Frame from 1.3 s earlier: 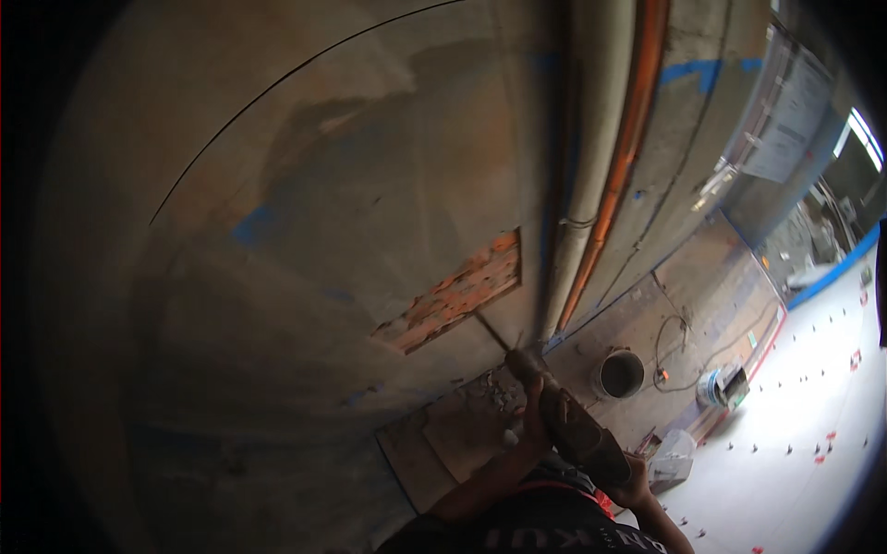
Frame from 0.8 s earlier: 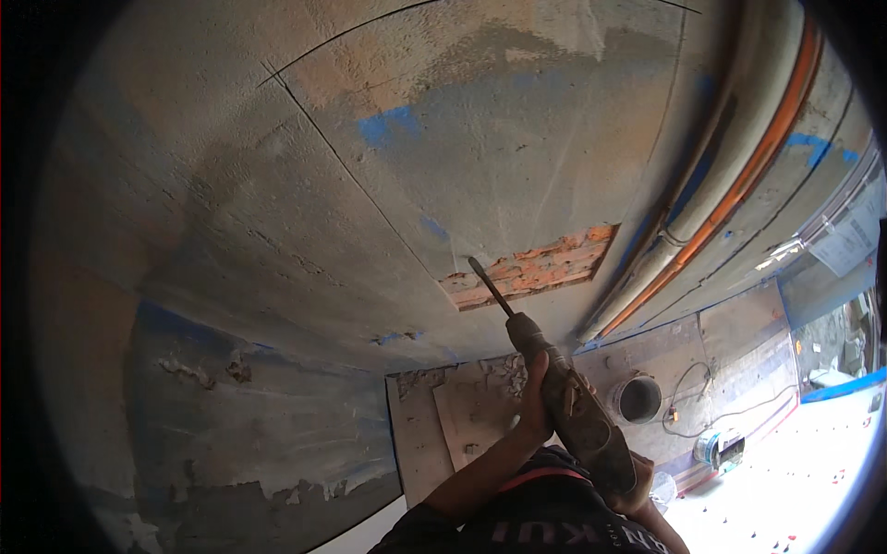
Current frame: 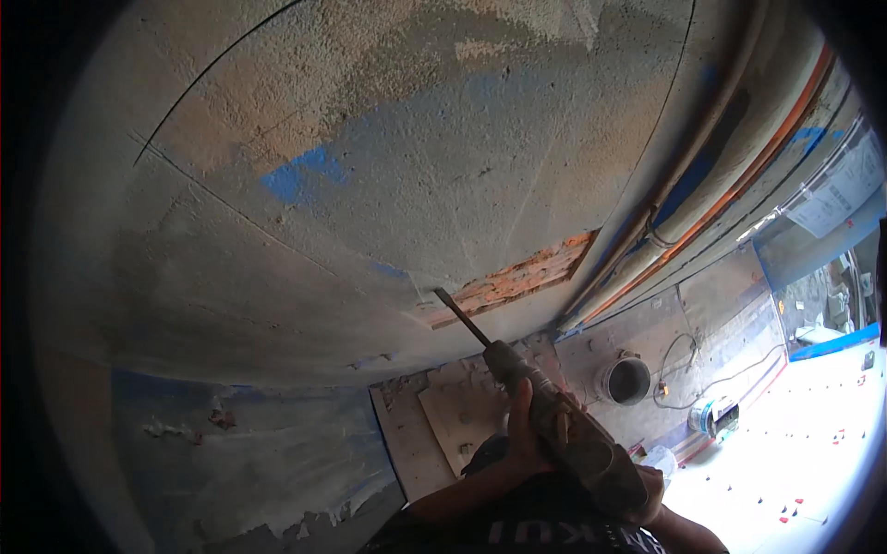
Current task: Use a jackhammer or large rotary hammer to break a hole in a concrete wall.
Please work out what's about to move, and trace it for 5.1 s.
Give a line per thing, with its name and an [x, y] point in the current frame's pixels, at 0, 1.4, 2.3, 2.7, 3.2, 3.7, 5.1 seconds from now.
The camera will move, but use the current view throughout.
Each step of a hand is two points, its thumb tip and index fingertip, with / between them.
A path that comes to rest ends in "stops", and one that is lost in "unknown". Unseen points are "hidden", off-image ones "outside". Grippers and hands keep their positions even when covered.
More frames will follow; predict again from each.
large rotary hammer with chisel bit: [557, 417] [572, 396] [558, 426] [560, 433] [538, 416] [546, 416] [581, 417]
left hand: [517, 380]/[566, 395] [533, 362]/[580, 373] [529, 399]/[559, 401] [533, 404]/[558, 403] [516, 391]/[541, 391] [516, 393]/[547, 395] [553, 383]/[590, 399]
right hand: [601, 497]/[608, 479] [631, 474]/[634, 452] [599, 485]/[598, 473] [607, 496]/[607, 487] [578, 486]/[583, 473] [593, 480]/[594, 465] [611, 498]/[618, 482]

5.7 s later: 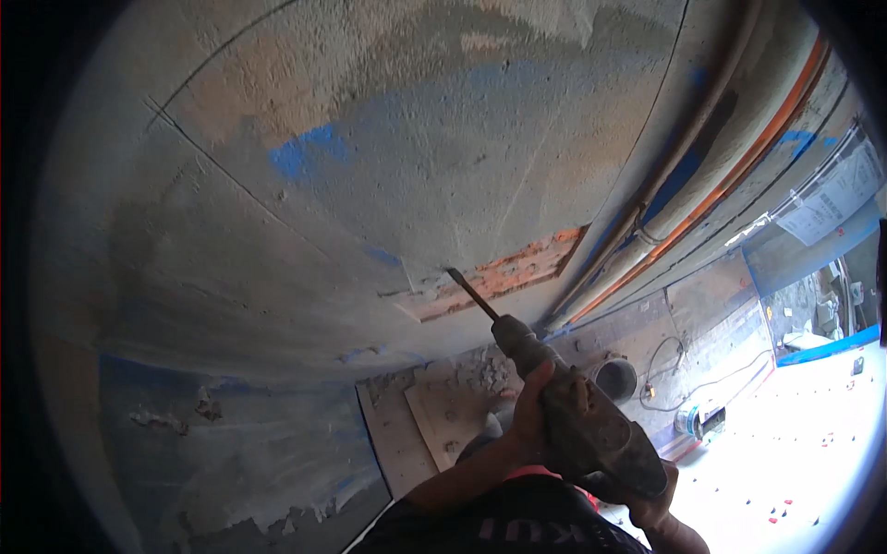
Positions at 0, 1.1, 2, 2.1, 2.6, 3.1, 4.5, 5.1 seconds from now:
large rotary hammer with chisel bit: [575, 400] [577, 390] [569, 389] [569, 398] [561, 392] [568, 409] [550, 398] [560, 393]
left hand: [542, 357]/[582, 373] [542, 346]/[582, 362] [534, 352]/[572, 365] [532, 349]/[571, 363] [524, 351]/[559, 362] [547, 385]/[570, 385] [516, 367]/[542, 369] [527, 363]/[555, 364]
right hand: [612, 481]/[617, 464] [617, 474]/[621, 465] [593, 485]/[604, 466] [596, 480]/[604, 463] [583, 473]/[592, 455] [608, 474]/[611, 462] [611, 467]/[608, 451] [622, 467]/[627, 445]

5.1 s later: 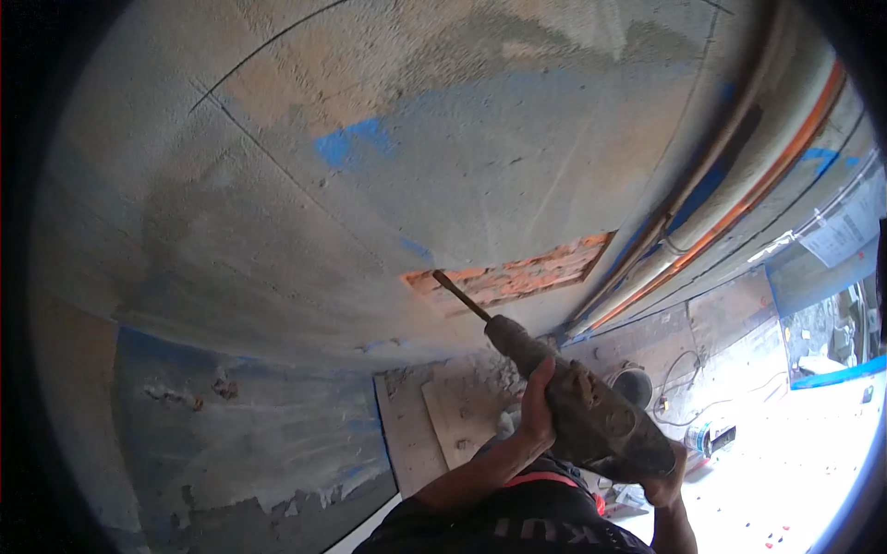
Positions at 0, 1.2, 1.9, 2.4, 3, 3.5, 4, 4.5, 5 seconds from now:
large rotary hammer with chisel bit: [577, 395] [610, 407] [597, 420] [603, 408] [628, 406] [637, 401] [638, 397] [651, 425] [651, 409]
left hand: [546, 364]/[573, 367] [593, 360]/[623, 384] [580, 378]/[605, 393] [582, 372]/[620, 385] [602, 392]/[637, 379] [605, 375]/[639, 365] [597, 360]/[625, 366] [640, 422]/[666, 405] [631, 394]/[661, 387]
right hand: [630, 472]/[636, 450] [623, 493]/[637, 478] [632, 504]/[635, 493] [643, 495]/[642, 479] [674, 490]/[675, 477] [687, 486]/[688, 471] [684, 473]/[681, 452] [676, 520]/[677, 506] [668, 507]/[675, 503]

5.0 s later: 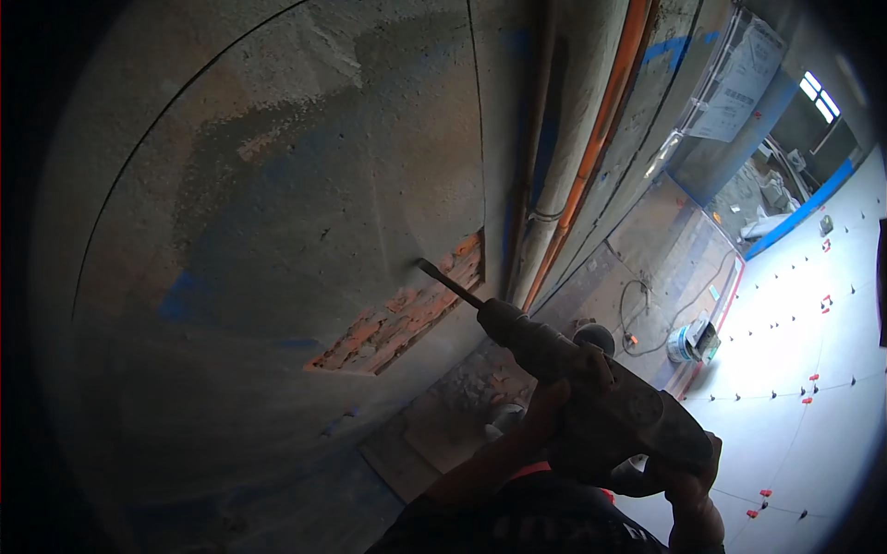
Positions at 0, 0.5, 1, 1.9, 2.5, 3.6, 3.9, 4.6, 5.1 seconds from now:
large rotary hammer with chisel bit: [588, 386] [578, 399] [571, 396] [583, 387] [580, 392] [574, 429] [561, 426] [553, 425] [543, 429]
left hand: [556, 385]/[591, 357] [533, 392]/[570, 363] [537, 377]/[560, 359] [550, 366]/[595, 363] [495, 374]/[585, 356] [502, 416]/[586, 392] [482, 419]/[575, 393] [456, 415]/[561, 390] [455, 401]/[553, 384]
right hand: [655, 467]/[662, 457] [634, 489]/[646, 473] [616, 473]/[631, 446] [621, 495]/[639, 471] [610, 502]/[633, 481] [611, 524]/[626, 493] [594, 537]/[611, 492] [580, 536]/[603, 498] [568, 546]/[592, 499]

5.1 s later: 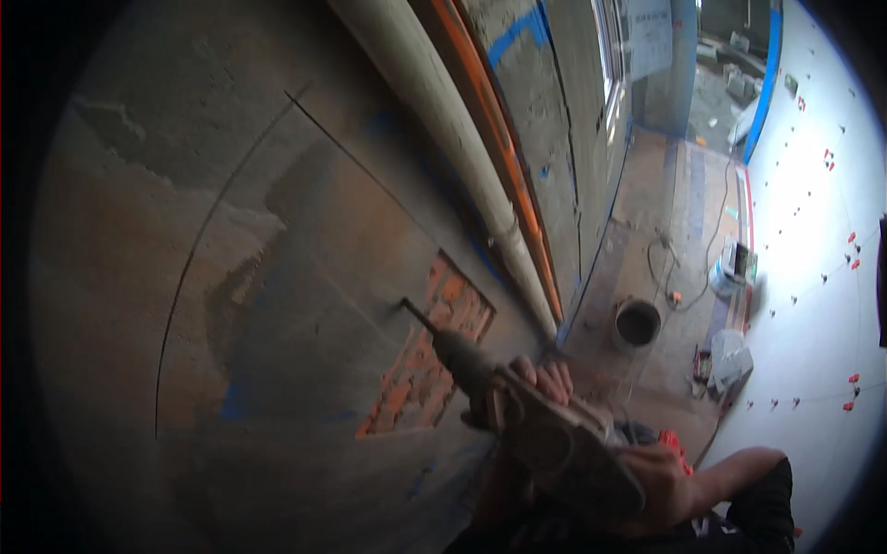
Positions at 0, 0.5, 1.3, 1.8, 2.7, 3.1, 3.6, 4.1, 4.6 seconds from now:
large rotary hammer with chisel bit: [532, 417] [522, 418] [532, 413] [518, 407] [531, 404] [566, 379] [588, 399] [571, 403] [568, 406]
left hand: [458, 415]/[529, 377] [466, 406]/[525, 384] [479, 419]/[532, 385] [486, 410]/[523, 382] [494, 390]/[525, 379] [556, 392]/[569, 370] [566, 412]/[580, 373] [524, 408]/[566, 393] [517, 412]/[560, 382]
right hand: [595, 518]/[605, 467] [581, 518]/[591, 471] [593, 527]/[588, 490] [594, 508]/[598, 466] [605, 502]/[604, 466] [637, 428]/[632, 417] [679, 433]/[673, 419] [660, 437]/[658, 433] [656, 452]/[649, 443]

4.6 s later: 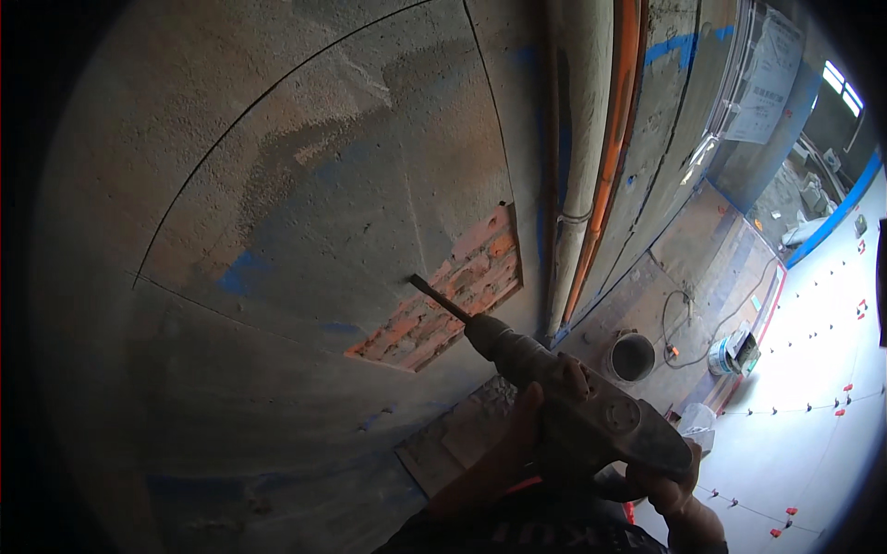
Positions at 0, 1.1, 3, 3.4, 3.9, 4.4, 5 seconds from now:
large rotary hammer with chisel bit: [581, 402] [544, 408] [547, 419] [542, 413] [561, 404] [548, 416] [541, 411]
left hand: [533, 388]/[577, 376] [523, 410]/[555, 403] [525, 396]/[553, 392] [470, 392]/[542, 372] [522, 404]/[560, 387] [523, 407]/[536, 387] [508, 402]/[525, 385]
right hand: [642, 478]/[639, 467] [611, 497]/[621, 463] [598, 512]/[606, 475] [595, 507]/[598, 473] [610, 478]/[608, 466] [628, 466]/[618, 459] [623, 457]/[610, 447]

